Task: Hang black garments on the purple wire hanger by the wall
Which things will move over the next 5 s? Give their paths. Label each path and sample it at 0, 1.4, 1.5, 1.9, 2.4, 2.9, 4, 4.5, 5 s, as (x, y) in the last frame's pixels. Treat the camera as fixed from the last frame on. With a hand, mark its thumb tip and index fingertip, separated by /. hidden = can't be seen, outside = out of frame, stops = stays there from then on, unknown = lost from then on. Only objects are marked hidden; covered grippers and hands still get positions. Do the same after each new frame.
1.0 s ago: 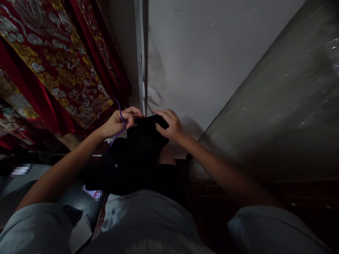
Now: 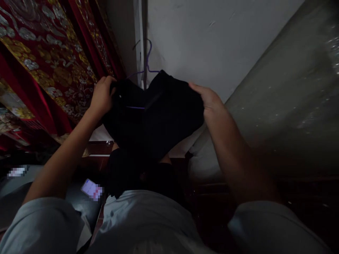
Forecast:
black shirt: (151, 123) (147, 120) (146, 119) (146, 118) (149, 118) (147, 120) (149, 128) (148, 123) (154, 133)
purple wire hanger: (146, 83) (149, 92) stops
left hand: (119, 89)/(119, 80) (156, 150)/(151, 141) (151, 146)/(149, 138) (142, 135)/(143, 130) (154, 144)/(153, 136) (151, 147)/(142, 137) (146, 87)/(147, 90) (105, 99)/(108, 102) (128, 137)/(129, 141)
right hand: (188, 84)/(184, 89) (153, 142)/(153, 140) (150, 143)/(150, 139) (149, 144)/(147, 143) (152, 141)/(155, 142) (152, 143)/(152, 147) (152, 112)/(155, 117) (149, 124)/(151, 128) (160, 137)/(163, 142)

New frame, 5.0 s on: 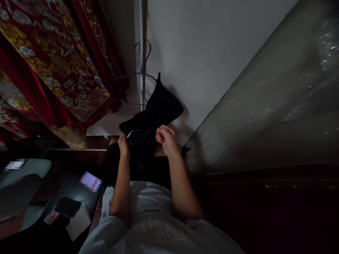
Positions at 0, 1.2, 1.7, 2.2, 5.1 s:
black shirt: (151, 127) (145, 142) (142, 141) (137, 129) (158, 105)
purple wire hanger: (142, 86) (142, 86) (142, 86) (142, 86) (157, 61)
left hand: (127, 131)/(128, 135) (135, 139)/(132, 146) (122, 146)/(121, 148) (109, 109)/(107, 115) (125, 74)/(126, 66)
right hand: (157, 130)/(160, 135) (144, 122)/(136, 119) (158, 105)/(162, 111) (158, 104)/(163, 112) unknown

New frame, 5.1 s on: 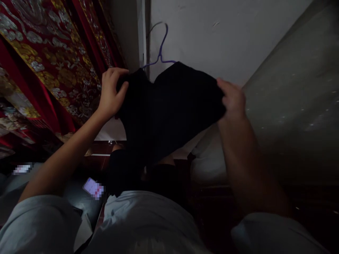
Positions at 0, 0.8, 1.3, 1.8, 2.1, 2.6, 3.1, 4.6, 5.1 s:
black shirt: (162, 113) (128, 157) (143, 120) (154, 130) (150, 125) (147, 125) (146, 125) (149, 129) (146, 154)
purple wire hanger: (160, 71) (103, 128) (125, 111) (146, 95) stops
left hand: (128, 83)/(129, 76) (115, 117)/(114, 107) (132, 132)/(134, 115) (150, 150)/(150, 149) (152, 153)/(148, 147) (151, 155)/(154, 152) (150, 155)/(150, 152) (115, 131)/(119, 133) (145, 134)/(145, 133)

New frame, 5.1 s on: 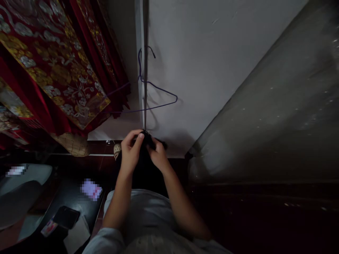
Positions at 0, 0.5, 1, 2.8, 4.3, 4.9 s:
black shirt: (144, 152) (148, 145) (139, 137) (145, 126) (149, 116) (145, 123)
purple wire hanger: (142, 96) (142, 96) (142, 96) (136, 89) (166, 78) (148, 92)
left hand: (142, 132)/(143, 131) (133, 164)/(128, 163) (117, 142)/(112, 146) (118, 92)/(117, 90) (94, 98)/(95, 96) (142, 140)/(140, 141)
right hand: (143, 142)/(141, 137) (155, 122)/(155, 120) (157, 108)/(161, 112) (189, 90)/(176, 97) (177, 102)/(191, 82) (167, 114)/(177, 91)

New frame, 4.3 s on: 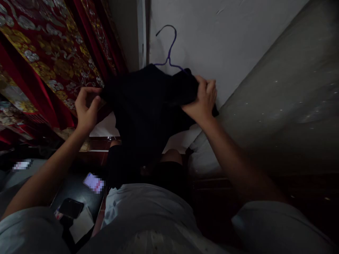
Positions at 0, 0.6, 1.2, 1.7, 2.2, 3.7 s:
black shirt: (151, 113) (147, 120) (150, 117) (147, 117) (154, 117) (140, 119)
purple wire hanger: (168, 74) (151, 88) stops
left hand: (98, 95)/(98, 93) (144, 137)/(142, 138) (152, 148)/(141, 137) (150, 148)/(151, 145) (154, 148)/(156, 148) (92, 107)/(96, 106)
right hand: (179, 99)/(193, 79) (169, 111)/(179, 88) (152, 142)/(155, 144) (153, 146)/(152, 147) (158, 132)/(157, 134) (152, 137)/(153, 141)

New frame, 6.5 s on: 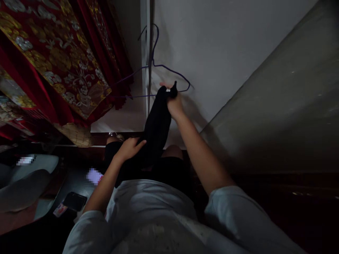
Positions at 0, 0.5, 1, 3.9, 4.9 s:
black shirt: (155, 131) (150, 134) (147, 132) (142, 151) (151, 117)
purple wire hanger: (151, 80) (151, 80) (151, 80) (122, 132) (148, 79)
left hand: (147, 141)/(144, 146) (121, 126)/(122, 130) (129, 85)/(132, 82) (116, 126)/(114, 131) (146, 136)/(148, 131)
right hand: (159, 94)/(159, 95) (178, 99)/(188, 103) (169, 105)/(167, 104) (183, 125)/(175, 127) (211, 77)/(206, 79)

